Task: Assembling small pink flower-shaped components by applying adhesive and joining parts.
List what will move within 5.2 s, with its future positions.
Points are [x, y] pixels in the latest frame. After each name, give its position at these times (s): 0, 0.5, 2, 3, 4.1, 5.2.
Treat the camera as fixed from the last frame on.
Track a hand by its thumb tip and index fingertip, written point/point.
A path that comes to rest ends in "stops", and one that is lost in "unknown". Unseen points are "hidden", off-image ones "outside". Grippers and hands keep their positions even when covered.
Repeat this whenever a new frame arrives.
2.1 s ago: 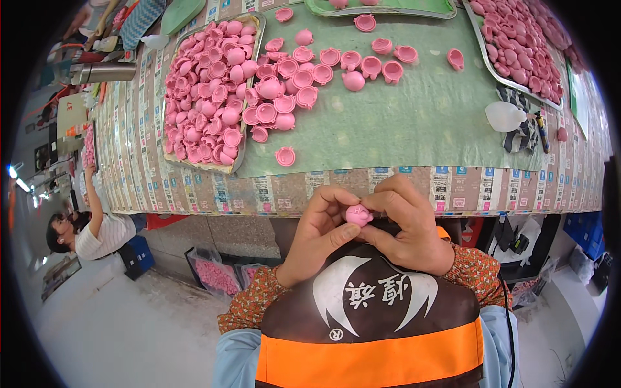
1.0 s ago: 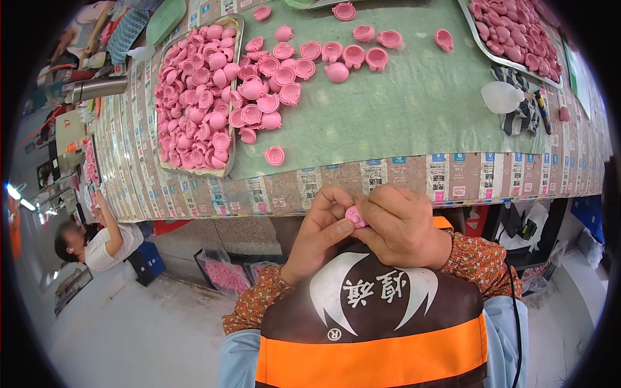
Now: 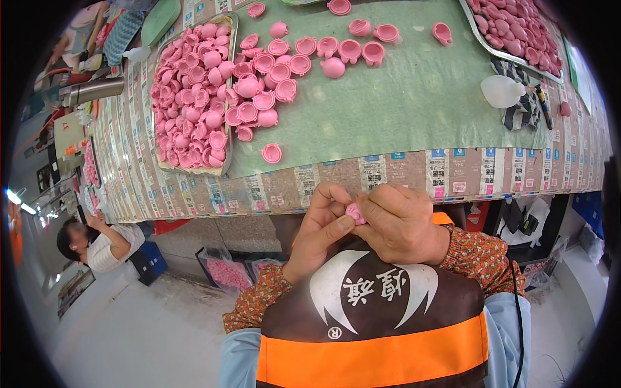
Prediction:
assembled pink plastic bud: [355, 213] [356, 213] [350, 205] [351, 202] outside outside
white glue squeeze bottle: [502, 91] [502, 91] [502, 91] [502, 91] [502, 91] [514, 108]
left hand: [351, 220]/[344, 193] [351, 219]/[345, 193] [329, 197]/[354, 192] [337, 203]/[342, 193] outside [255, 95]/[252, 95]
right hand: [360, 224]/[360, 202] [361, 223]/[360, 203] [354, 215]/[357, 195] [352, 218]/[356, 193] [520, 156]/[535, 138] [509, 109]/[516, 93]

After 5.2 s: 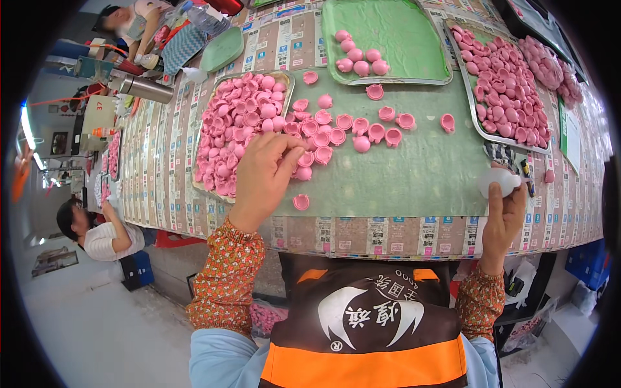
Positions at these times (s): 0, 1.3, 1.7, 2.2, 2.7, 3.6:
white glue squeeze bottle: [497, 182] [416, 210] [408, 225] [418, 235] [410, 272] [402, 271]
pink plastic half shell: hidden [385, 225] [382, 237] [361, 228] [359, 233] [362, 238]
left hand: [302, 152]/[299, 150] [370, 239]/[383, 230] [380, 253]/[386, 222] [349, 233]/[367, 215] [347, 239]/[363, 217] [353, 244]/[366, 222]
right hand: [493, 184]/[501, 170] [395, 224]/[408, 195] [388, 232]/[404, 210] [410, 246]/[420, 213] [396, 282]/[405, 256] [389, 280]/[398, 256]

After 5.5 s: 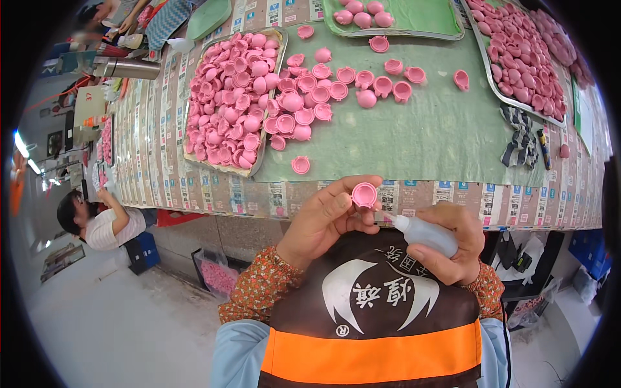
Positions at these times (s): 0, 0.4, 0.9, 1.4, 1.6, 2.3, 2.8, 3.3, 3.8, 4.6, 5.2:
white glue squeeze bottle: [428, 235] [423, 236] [423, 236] [428, 238] [425, 238] [459, 209] [509, 149] [516, 146] stops
pink plastic half shell: [402, 91] [402, 91] [402, 91] [402, 91] [402, 91] [402, 91] [402, 91] [402, 91] [402, 91] [406, 89] [421, 153]
left hand: [346, 193]/[373, 179] [354, 198]/[378, 189] [357, 198]/[379, 191] unknown
right hand: [414, 254]/[425, 216] [407, 249]/[417, 220] [407, 249]/[417, 221] [411, 251]/[422, 223] [409, 251]/[420, 224] [447, 225]/[461, 183] [500, 146]/[512, 138] [512, 146]/[532, 133] [533, 173]/[563, 173] [407, 103]/[412, 89] [433, 163]/[441, 159]

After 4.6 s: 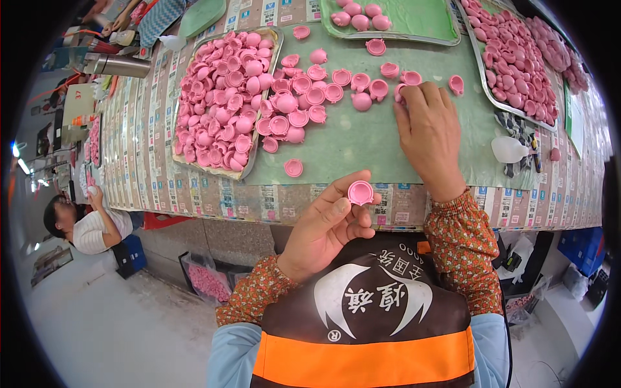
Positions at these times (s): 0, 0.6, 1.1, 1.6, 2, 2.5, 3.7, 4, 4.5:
pink plastic half shell: [360, 193] [357, 203] [357, 207] [368, 210] [372, 214] [372, 219] [366, 219] [363, 223] [359, 225]
pink plastic half shell: [401, 93] [414, 157] [416, 156] [385, 209] [381, 217] [379, 218] [370, 217] [368, 221] [364, 224]
left hand: [343, 199]/[361, 174] [343, 208]/[362, 187] [343, 212]/[361, 191] [357, 219]/[366, 194] [369, 226]/[370, 199] [370, 232]/[369, 205] [365, 229]/[365, 206] [360, 231]/[358, 211] [355, 232]/[354, 215]
right hand: [401, 107]/[406, 94] [426, 167]/[433, 163] [425, 167]/[424, 147] [390, 221]/[393, 196] [386, 228]/[390, 204] [381, 233]/[387, 207] [372, 234]/[382, 202] [368, 233]/[376, 215] [364, 238]/[373, 217]

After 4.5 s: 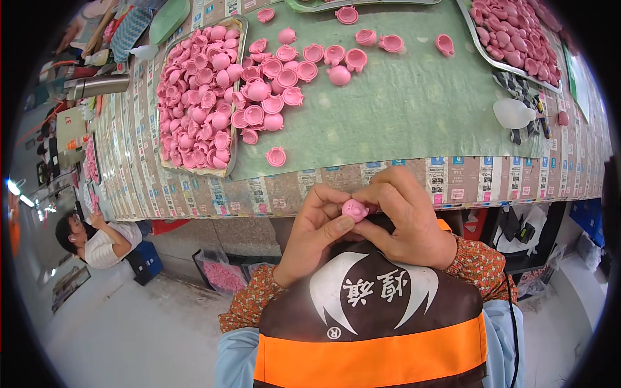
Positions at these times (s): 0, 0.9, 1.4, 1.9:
right hand: [359, 223]/[366, 200] [357, 231]/[362, 212] stops

